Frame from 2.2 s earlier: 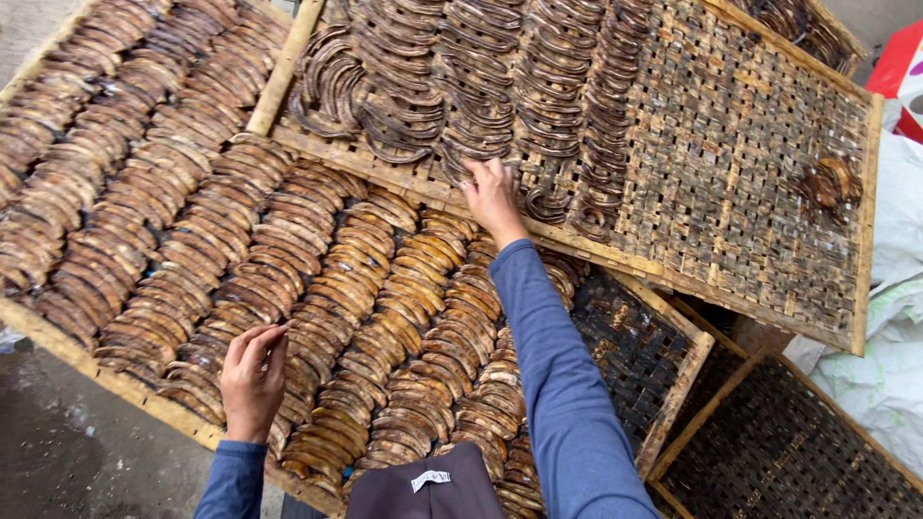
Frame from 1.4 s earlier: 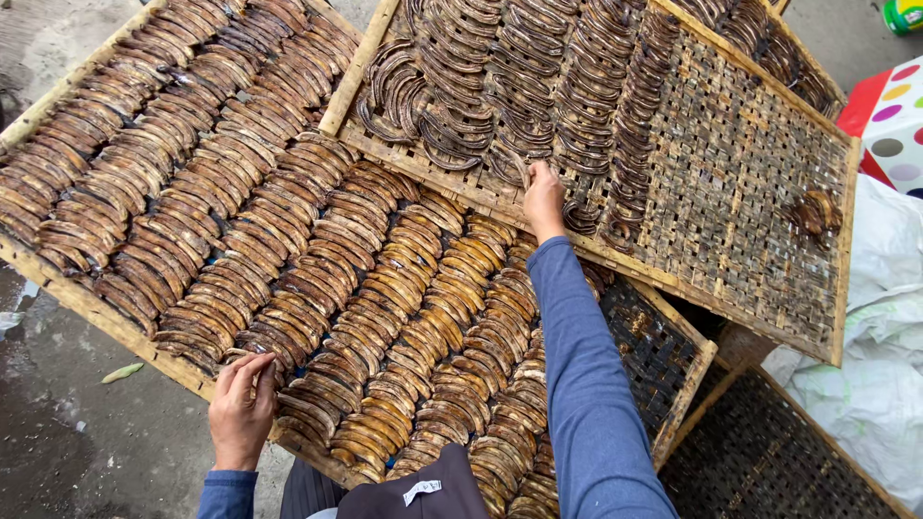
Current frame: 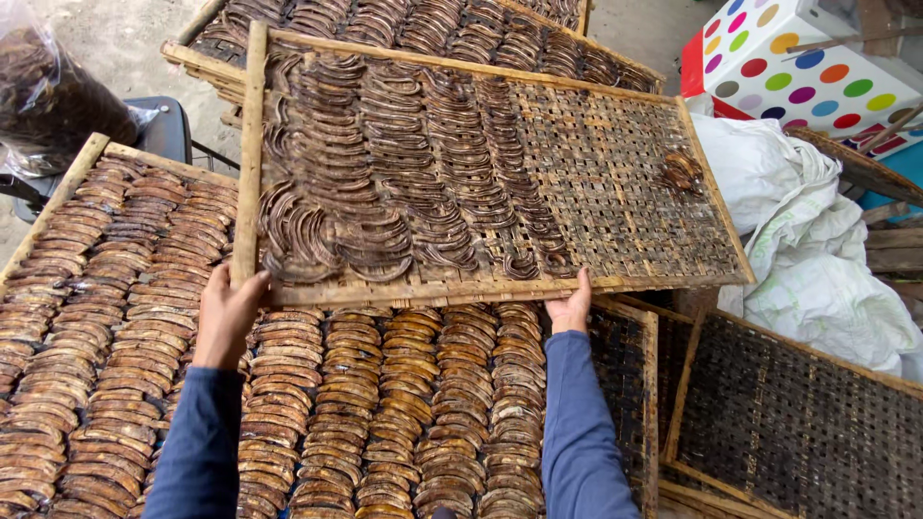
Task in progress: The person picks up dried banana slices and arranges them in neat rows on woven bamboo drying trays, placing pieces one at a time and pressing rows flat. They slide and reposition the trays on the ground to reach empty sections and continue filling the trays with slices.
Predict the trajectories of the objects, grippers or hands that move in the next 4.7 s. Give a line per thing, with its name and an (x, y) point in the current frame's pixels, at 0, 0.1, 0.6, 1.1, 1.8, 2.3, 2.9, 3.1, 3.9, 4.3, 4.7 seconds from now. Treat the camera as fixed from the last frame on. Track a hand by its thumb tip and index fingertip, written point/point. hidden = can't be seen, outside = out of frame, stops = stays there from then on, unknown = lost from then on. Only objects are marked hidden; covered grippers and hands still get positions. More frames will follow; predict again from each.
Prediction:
woven bamboo tray partly filled with dark banana slices: (483, 183) (483, 185) (477, 272) (470, 278) (465, 279) (468, 288) stops
small bunch of dark dried banana slices: (483, 213) (483, 213) (483, 213) (483, 213) (483, 213) (483, 213) (428, 296) (431, 304) (451, 369) (461, 405) (469, 437)
left hand: (265, 269)/(250, 258) (265, 300)/(245, 288) (151, 464)/(147, 442) (149, 469)/(126, 455) (175, 431)/(128, 428) (405, 281)/(414, 250) (417, 285)/(423, 270) (419, 297)/(423, 280) (443, 377)/(445, 347) (459, 428)/(454, 396) (472, 462)/(463, 424)
right hand: (586, 255)/(568, 248) (582, 262)/(574, 260) (599, 382)/(593, 375) (547, 428)/(535, 419) (520, 414)/(520, 397) (436, 273)/(429, 245) (441, 290)/(435, 271) (443, 302)/(434, 286) (467, 368)/(454, 337) (477, 415)/(470, 396) (478, 456)/(476, 421)

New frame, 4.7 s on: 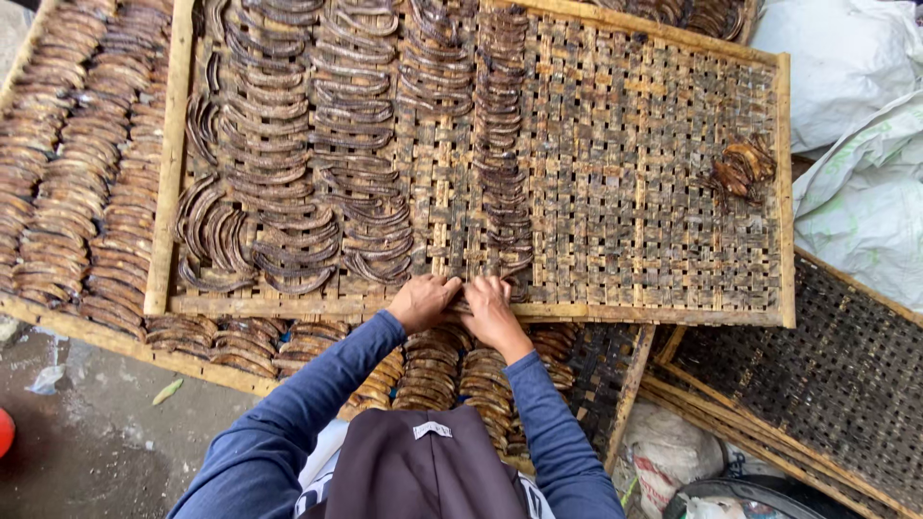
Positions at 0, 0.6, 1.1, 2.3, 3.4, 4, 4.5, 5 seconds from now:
small bunch of dark dried banana slices: (459, 300) (439, 185) (421, 192) stops
few dried banana slices: hidden (433, 77) (430, 73) (549, 431) (575, 451) (578, 450) (573, 444) (612, 456)
left hand: (457, 321)/(453, 286) (438, 206)/(426, 151) (408, 185)/(402, 151) (525, 431)/(523, 432) (557, 450)/(555, 438) (540, 415)/(533, 409) (560, 419)/(566, 408) (619, 463)/(619, 446)
right hand: (464, 317)/(466, 286) (431, 164)/(439, 133) (420, 35)/(430, 3) (579, 445)/(576, 436) (591, 458)/(595, 455) (605, 464)/(607, 456) (585, 452)/(590, 427) (615, 457)/(591, 445)

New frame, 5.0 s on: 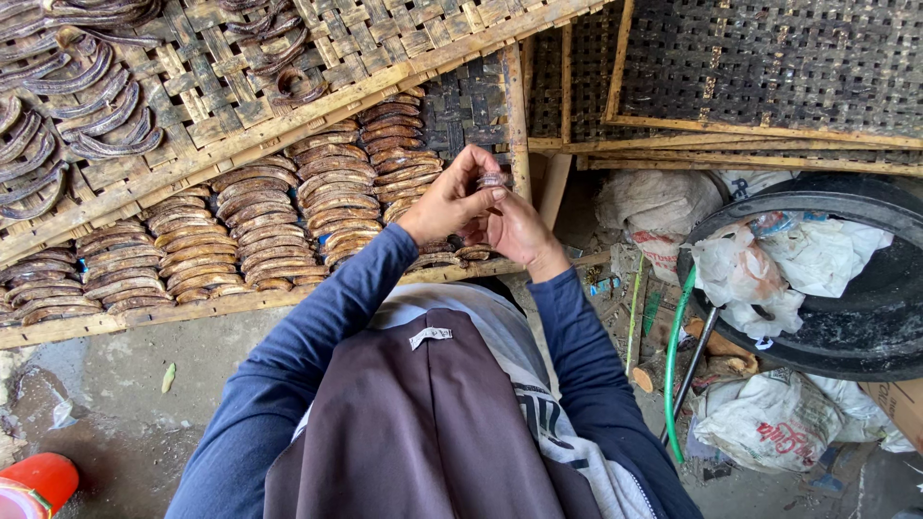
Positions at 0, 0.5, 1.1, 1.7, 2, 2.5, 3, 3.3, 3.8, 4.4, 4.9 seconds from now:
few dried banana slices: hidden hidden outside outside outside outside outside (122, 9) (313, 115) (472, 168) (476, 176)
left hand: (497, 190)/(495, 173) (467, 201)/(466, 195) (419, 187)/(416, 174) (106, 214)/(99, 209) (73, 199)/(68, 193) outside (13, 71)/(38, 55) (94, 12)/(117, 13) (271, 97)/(273, 87) (443, 173)/(443, 164) (450, 177)/(457, 160)
right hand: (498, 189)/(469, 192) (500, 193)/(500, 187) (528, 169)/(522, 162) outside outside outside outside (134, 2)/outside (334, 123)/(337, 103) (496, 166)/(497, 154) (511, 176)/(509, 168)

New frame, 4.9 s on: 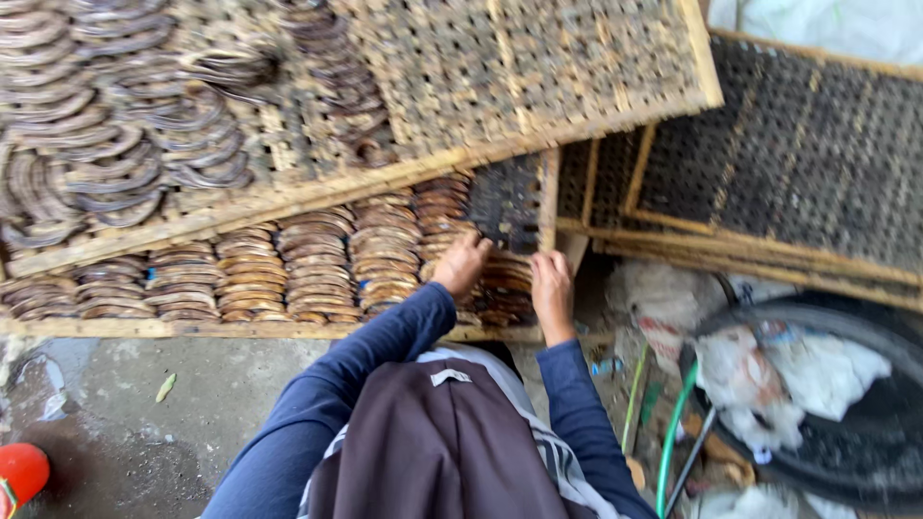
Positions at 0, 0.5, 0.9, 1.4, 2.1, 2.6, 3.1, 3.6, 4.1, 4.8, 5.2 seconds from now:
few dried banana slices: outside outside outside outside outside (324, 155) (390, 195) (428, 213) (505, 243) (513, 226) (513, 226)
left hand: (481, 256)/(490, 243) (336, 217)/(334, 203) (127, 241)/(119, 235) (114, 238)/(99, 230) (142, 151)/(138, 136) (293, 147)/(301, 137) (353, 185)/(361, 166) (399, 210)/(403, 198) (483, 242)/(489, 229) (462, 221)/(461, 207) (207, 233)/(194, 225)
right hand: (535, 264)/(534, 258) (505, 184)/(506, 176) outside outside outside (313, 156)/(314, 125) (424, 186)/(427, 180) (457, 213)/(461, 205) (530, 240)/(532, 235) (559, 225)/(558, 217) (474, 181)/(480, 176)

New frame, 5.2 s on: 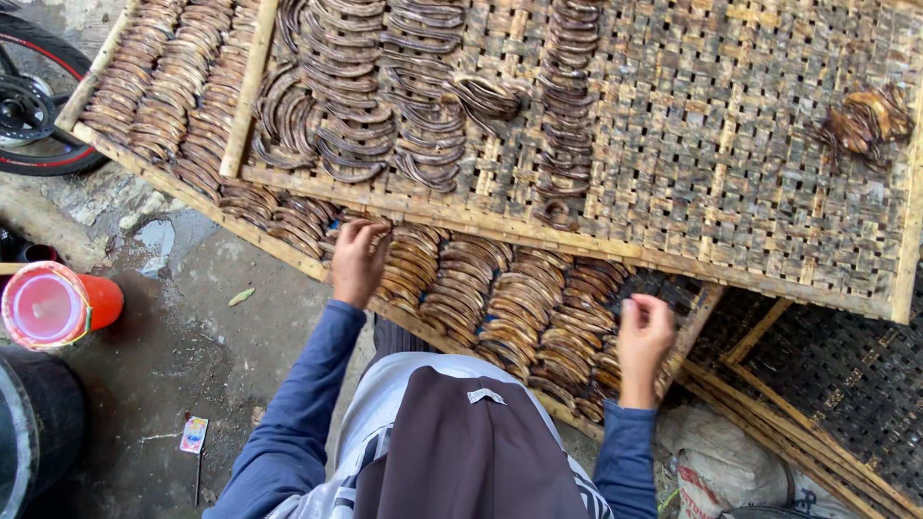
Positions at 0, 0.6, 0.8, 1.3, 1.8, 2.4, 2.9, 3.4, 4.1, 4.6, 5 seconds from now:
small bunch of dark dried banana slices: (490, 99) (490, 99) (490, 99) (490, 99) (475, 94) (490, 127) (492, 116) hidden hidden (503, 114) (503, 114)
bunch of curved dried banana slices: (425, 79) (425, 79) (425, 79) (425, 79) (425, 79) (425, 79) (425, 79) (425, 79) (428, 1) (420, 43) (415, 87)
left hand: (388, 237)/(383, 226) (337, 159)/(338, 146) (336, 168)/(338, 145) (332, 173)/(330, 141) (338, 176)/(341, 150) (395, 186)/(410, 162) (409, 171)/(412, 135) (372, 75)/(359, 34) (374, 73)/(362, 34) (372, 67)/(358, 22) (369, 63)/(354, 16)
right hand: (628, 301)/(637, 299) (355, 157)/(355, 138) (354, 174)/(358, 143) (363, 158)/(356, 142) (458, 116)/(486, 49) (488, 134)/(502, 114) (499, 111)/(538, 63) outside outside (403, 42)/outside (396, 78)/(402, 29)

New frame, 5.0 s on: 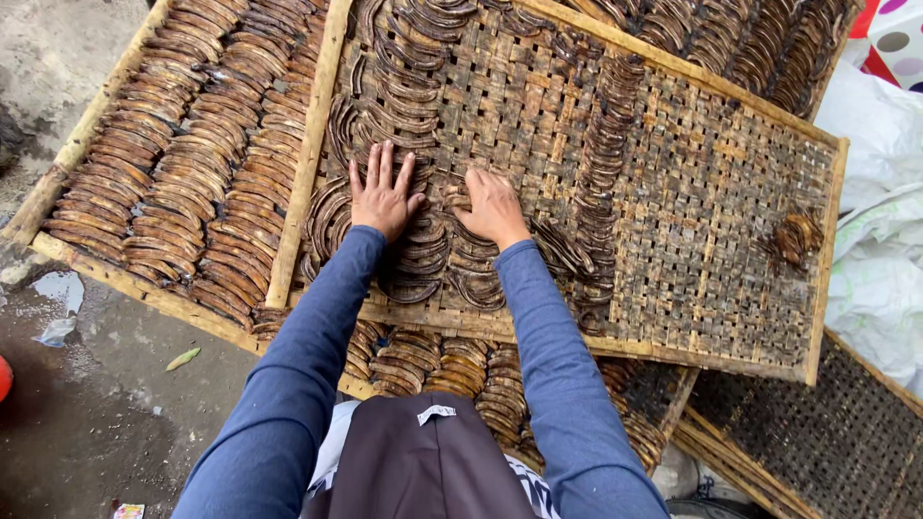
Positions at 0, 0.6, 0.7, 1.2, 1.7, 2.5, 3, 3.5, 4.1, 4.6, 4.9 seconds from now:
bunch of curved dried banana slices: (464, 209) (463, 264) (463, 277) (452, 302) (564, 237) stops
bunch of long curved dried banana slices: (407, 195) (407, 195) (407, 195) (407, 195) (407, 195) (407, 195) (400, 150) (402, 182) (401, 239) (409, 283) (405, 300)
left hand: (427, 191)/(413, 145) (465, 303)/(465, 227) (456, 317)/(456, 254) (445, 331)/(461, 277) (415, 294)/(411, 261) (382, 133)/(381, 99) (398, 99)/(405, 71) (399, 169)/(402, 144) (395, 222)/(400, 202) (406, 300)/(405, 254) (409, 313)/(404, 268)
right hand: (452, 205)/(463, 163) (460, 293)/(475, 238) (463, 307)/(475, 252) (465, 314)/(469, 283) (551, 266)/(577, 242) (439, 162)/(452, 124) (407, 124)/(414, 88) (423, 173)/(405, 136) (424, 232)/(400, 198) (416, 303)/(413, 249) (414, 312)/(408, 276)

